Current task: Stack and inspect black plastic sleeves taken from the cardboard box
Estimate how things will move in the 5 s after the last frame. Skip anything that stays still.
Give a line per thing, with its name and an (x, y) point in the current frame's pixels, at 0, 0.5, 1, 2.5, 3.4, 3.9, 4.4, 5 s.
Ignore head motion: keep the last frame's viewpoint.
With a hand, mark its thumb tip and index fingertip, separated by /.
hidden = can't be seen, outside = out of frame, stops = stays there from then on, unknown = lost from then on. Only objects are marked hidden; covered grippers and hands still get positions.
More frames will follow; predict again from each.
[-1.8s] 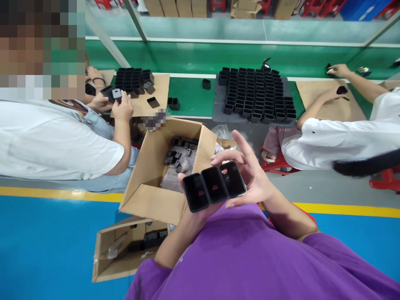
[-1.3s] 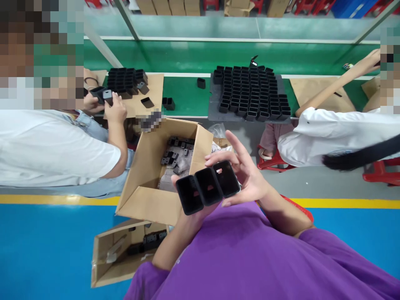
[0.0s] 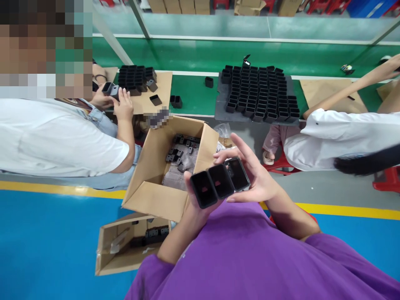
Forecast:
first bunch of three black plastic sleeves: (220, 181) (220, 181) (220, 182) (221, 145) (163, 80) (145, 74) (151, 76) (151, 76)
grey-topped black plastic sleeve: (152, 85) (152, 85) (152, 85) (152, 85) (152, 85) (152, 85) (149, 85) (150, 96)
right hand: (227, 208)/(232, 134) (224, 208)/(231, 135) (221, 208)/(220, 141) (223, 146)/(223, 143) (164, 80)/(163, 76) (148, 83)/(143, 80) (152, 90)/(148, 87) (156, 102)/(147, 100)

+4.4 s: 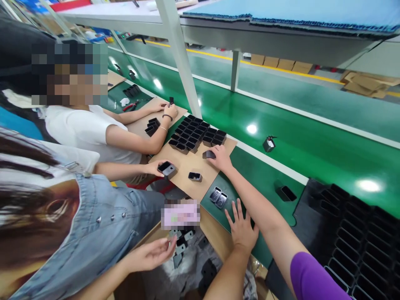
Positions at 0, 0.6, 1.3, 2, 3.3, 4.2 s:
grey-topped black plastic sleeve: (209, 154) (202, 168) (209, 171) stops
left hand: (254, 221)/(249, 207) (254, 219)/(248, 203) (262, 216)/(253, 199) outside (218, 271)/(217, 277) outside
right hand: (209, 158)/(208, 151) (204, 174)/(197, 165) outside outside outside outside

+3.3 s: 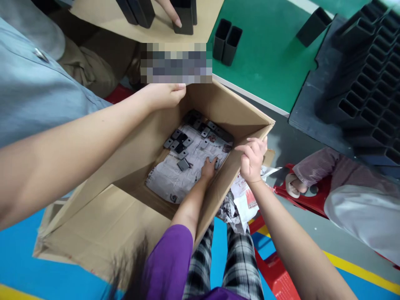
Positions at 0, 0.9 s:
left hand: (216, 161)/(215, 164) (194, 243)/(176, 210)
right hand: (244, 155)/(234, 153) (185, 242)/(193, 188)

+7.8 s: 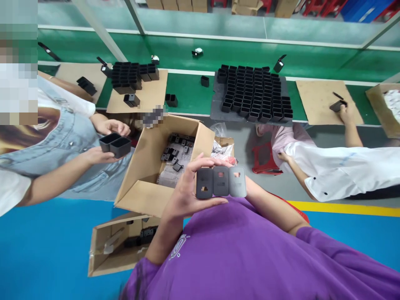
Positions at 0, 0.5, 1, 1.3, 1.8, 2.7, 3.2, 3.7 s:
pair of black plastic sleeves: (212, 182) (203, 174) (179, 171) (184, 170) (185, 171) (183, 172) (182, 175) (183, 179)
single black plastic sleeve: (237, 182) (232, 176) (229, 172) (226, 189) (220, 199) (221, 209) (220, 214) (223, 213)
left hand: (229, 207)/(216, 165) (217, 191)/(211, 158) (150, 160)/(186, 153) (152, 158)/(185, 154) (149, 162)/(184, 153) (144, 162)/(179, 154) (139, 166)/(178, 156) (139, 167)/(180, 157)

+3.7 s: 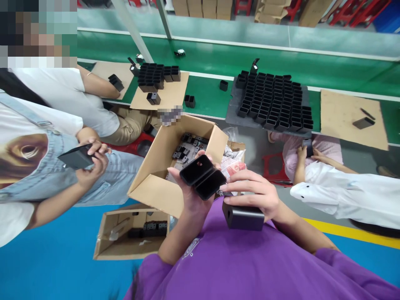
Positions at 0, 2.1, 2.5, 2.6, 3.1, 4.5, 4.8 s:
pair of black plastic sleeves: (203, 177) hidden (192, 210) (199, 213) (213, 244) (160, 261) (157, 261)
single black plastic sleeve: (243, 216) hidden hidden (218, 218) (236, 238) (163, 253) (160, 251)

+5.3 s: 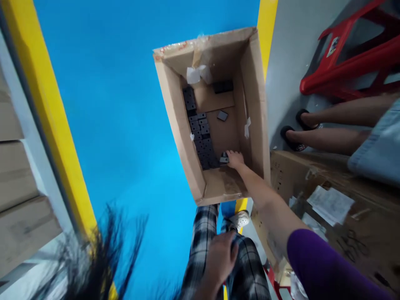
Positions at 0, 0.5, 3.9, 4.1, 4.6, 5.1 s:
pair of black plastic sleeves: (224, 158) (224, 162) (218, 166) hidden hidden hidden
single black plastic sleeve: (229, 160) (229, 163) (226, 171) (239, 207) hidden hidden
left hand: (237, 243)/(238, 231) (244, 245)/(246, 236) (239, 232)/(243, 228) (236, 238)/(235, 222) unknown
right hand: (225, 162)/(226, 154) (226, 164)/(227, 160) (218, 162)/(220, 161) (233, 189)/(222, 184) unknown

